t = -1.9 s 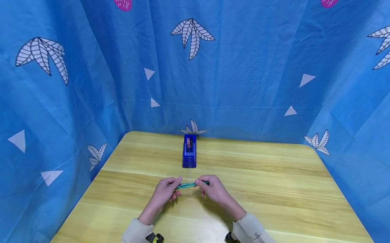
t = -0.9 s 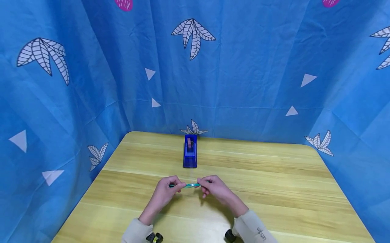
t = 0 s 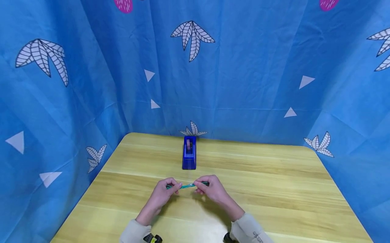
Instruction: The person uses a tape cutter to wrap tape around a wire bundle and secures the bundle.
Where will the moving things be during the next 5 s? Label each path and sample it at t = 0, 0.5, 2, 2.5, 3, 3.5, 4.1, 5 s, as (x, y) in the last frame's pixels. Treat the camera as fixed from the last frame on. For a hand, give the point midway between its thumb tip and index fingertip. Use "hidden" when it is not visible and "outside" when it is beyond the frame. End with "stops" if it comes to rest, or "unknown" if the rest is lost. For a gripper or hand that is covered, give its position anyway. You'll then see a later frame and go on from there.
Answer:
left hand: (183, 185) (181, 183) (178, 181) (178, 180) stops

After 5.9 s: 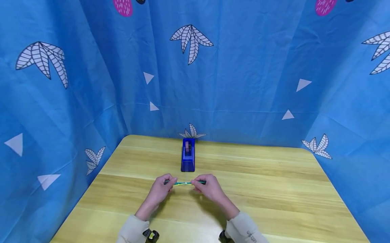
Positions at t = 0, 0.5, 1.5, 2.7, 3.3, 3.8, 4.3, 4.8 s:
left hand: (177, 181) (178, 179) (180, 181) (178, 179) (179, 177) (177, 177) (178, 177) (176, 171)
right hand: (193, 182) (194, 180) (194, 179) (195, 180) (194, 179) stops

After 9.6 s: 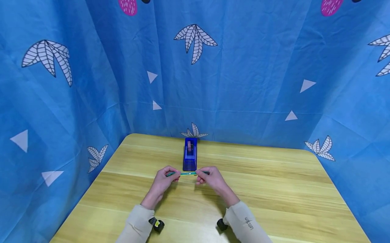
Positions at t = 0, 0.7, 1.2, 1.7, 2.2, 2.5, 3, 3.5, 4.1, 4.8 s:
left hand: (181, 172) (180, 169) (180, 169) (180, 169) (178, 165) (181, 168) (180, 167) (180, 166) (188, 165) (187, 169)
right hand: (196, 173) (196, 173) (196, 168) (197, 170) (198, 167) (198, 166) (198, 166) (198, 167) (198, 166) (197, 163)

